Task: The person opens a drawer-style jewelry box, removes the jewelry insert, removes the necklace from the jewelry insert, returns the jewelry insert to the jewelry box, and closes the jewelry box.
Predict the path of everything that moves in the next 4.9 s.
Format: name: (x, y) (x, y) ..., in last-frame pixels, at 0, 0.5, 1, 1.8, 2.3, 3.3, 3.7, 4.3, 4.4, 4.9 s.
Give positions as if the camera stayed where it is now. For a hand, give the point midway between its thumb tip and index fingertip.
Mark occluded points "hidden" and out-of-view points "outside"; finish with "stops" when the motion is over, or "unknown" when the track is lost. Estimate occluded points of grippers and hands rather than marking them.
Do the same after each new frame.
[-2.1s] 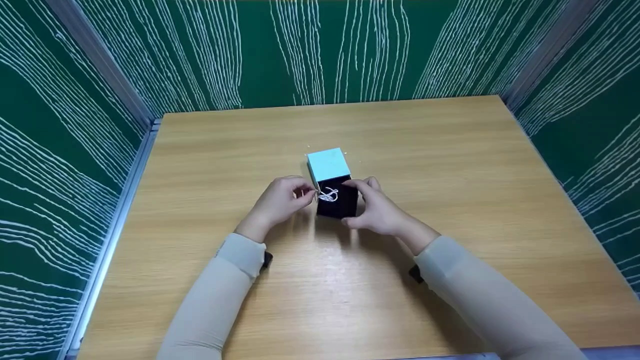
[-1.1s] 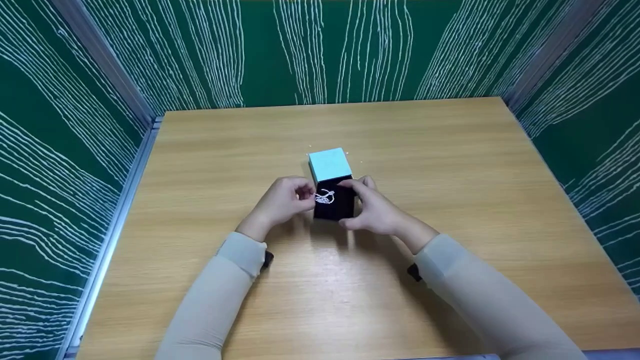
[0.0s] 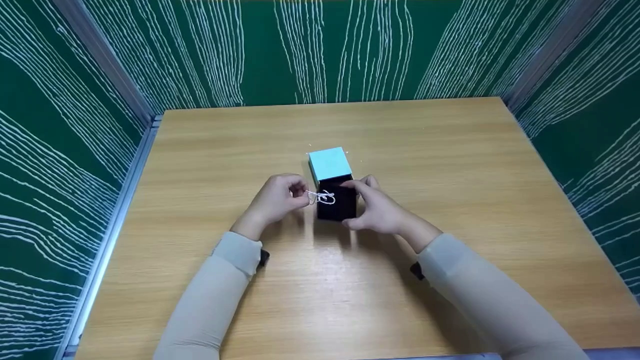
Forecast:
thin silver necklace: (322, 197) (313, 195) (309, 194) (301, 191) (282, 193) (285, 204) stops
left hand: (319, 196) (315, 194) (312, 193) (302, 190) (296, 189) (296, 191) (296, 192) (294, 200) (293, 201) (294, 205)

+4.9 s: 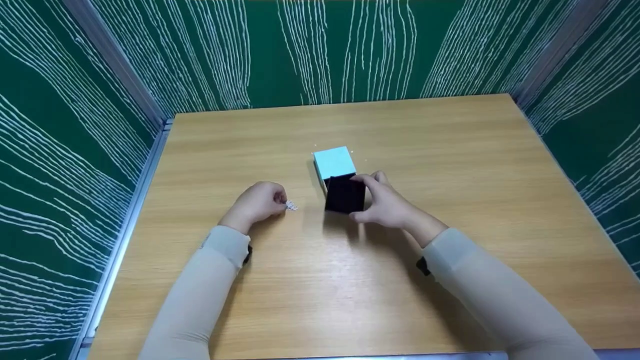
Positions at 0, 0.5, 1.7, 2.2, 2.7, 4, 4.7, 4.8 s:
left hand: (299, 205) (299, 202) (329, 156) stops

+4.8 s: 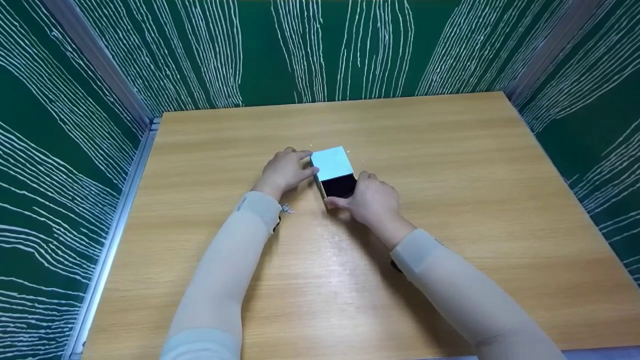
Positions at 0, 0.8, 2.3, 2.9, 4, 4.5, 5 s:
right hand: (359, 191) (369, 188) (362, 188) (373, 198) (369, 195) (366, 190) (365, 187)

